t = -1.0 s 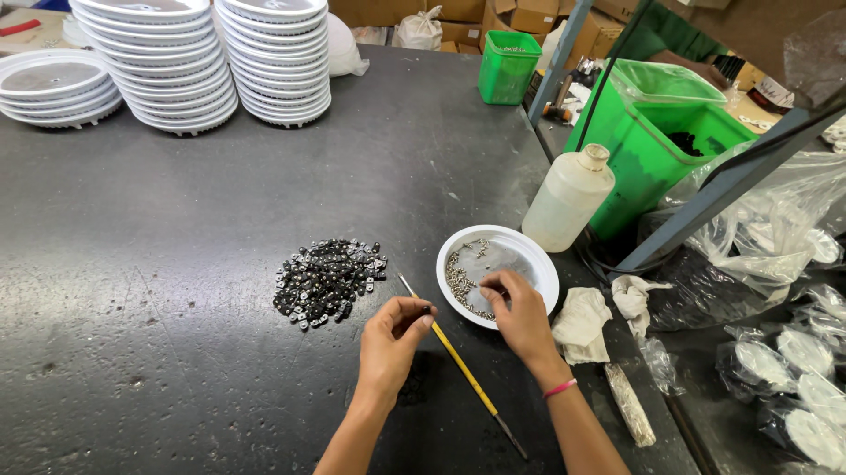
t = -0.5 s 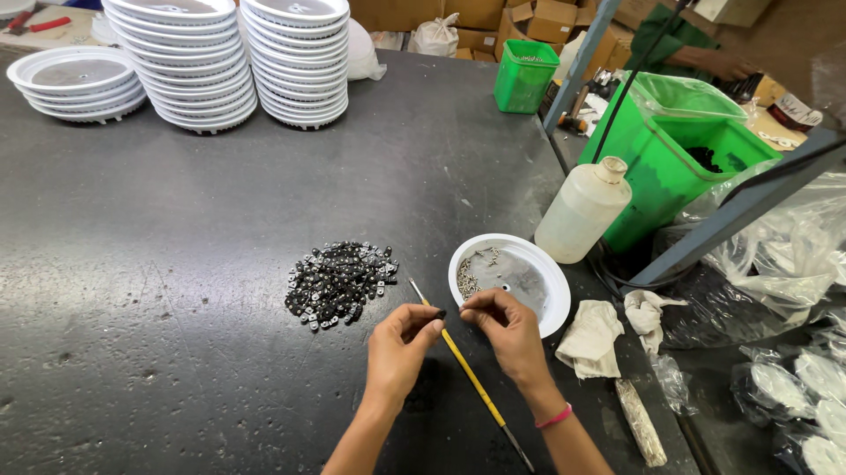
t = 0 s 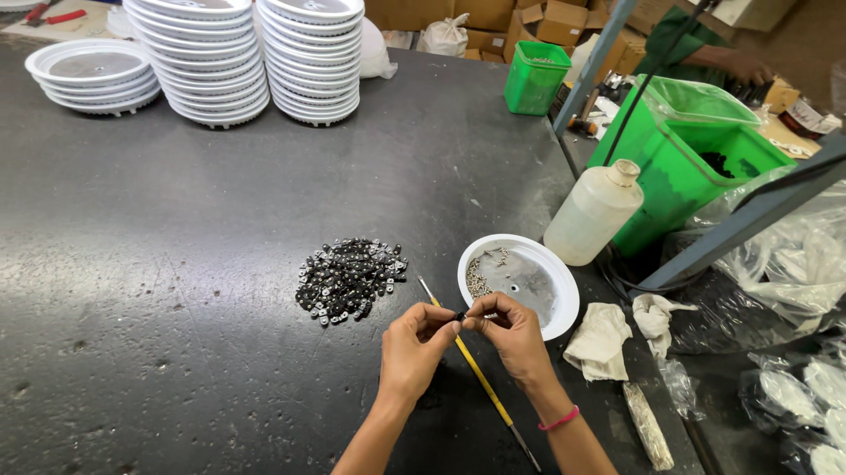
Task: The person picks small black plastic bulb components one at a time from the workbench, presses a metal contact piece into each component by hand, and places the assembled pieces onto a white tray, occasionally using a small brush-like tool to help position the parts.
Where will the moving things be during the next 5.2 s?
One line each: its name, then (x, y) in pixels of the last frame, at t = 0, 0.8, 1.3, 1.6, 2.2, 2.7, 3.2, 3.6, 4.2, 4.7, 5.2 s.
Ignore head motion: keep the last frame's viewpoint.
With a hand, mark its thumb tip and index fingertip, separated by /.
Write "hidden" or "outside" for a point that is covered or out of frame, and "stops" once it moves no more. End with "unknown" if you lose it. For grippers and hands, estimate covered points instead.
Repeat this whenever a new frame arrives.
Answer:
small black plastic bulb component: hidden hidden hidden hidden hidden hidden (389, 298) (408, 301) (426, 311) (442, 313) (450, 319)
left hand: (455, 325)/(450, 319) (453, 334)/(453, 324) (416, 305)/(418, 294) (358, 282)/(353, 266) (394, 375)/(392, 360) (399, 363)/(393, 355) (392, 306)/(389, 293) (405, 307)/(406, 296) (421, 317)/(421, 307) (439, 320)/(438, 310) (446, 325)/(443, 318)
right hand: (467, 321)/(471, 314) (468, 328)/(465, 319) (471, 319)/(470, 297) (487, 299)/(482, 289) (513, 288)/(510, 282) (510, 304)/(496, 295) (529, 304)/(521, 292) (511, 316)/(508, 306) (506, 316)/(503, 310) (470, 312)/(473, 303) (461, 320)/(466, 313)

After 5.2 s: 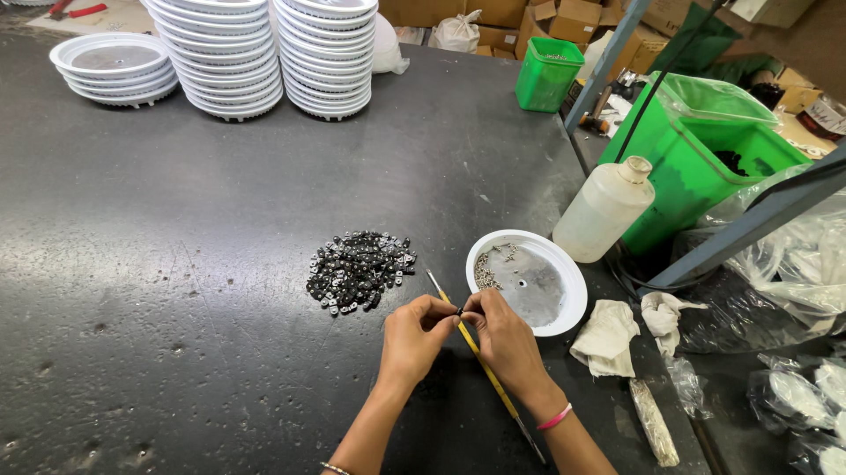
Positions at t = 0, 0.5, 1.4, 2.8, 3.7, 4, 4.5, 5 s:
yellow-handled thin brush: (486, 368) (486, 368) (486, 368) (517, 330) (522, 363) (498, 394) stops
small black plastic bulb component: hidden hidden (401, 276) (406, 272) (397, 278) (416, 289) (449, 307) (462, 316)
left hand: (453, 318)/(450, 312) (457, 321)/(457, 315) (392, 278)/(391, 270) (400, 275)/(402, 273) (389, 282)/(397, 273) (409, 291)/(418, 285) (443, 310)/(447, 306) (455, 318)/(458, 314)
right hand: (468, 314)/(473, 307) (486, 320)/(471, 310) (493, 311)/(504, 294) (485, 299)/(484, 289) (471, 324)/(476, 318) (529, 297)/(529, 289) (524, 309)/(525, 306) (472, 320)/(479, 313)

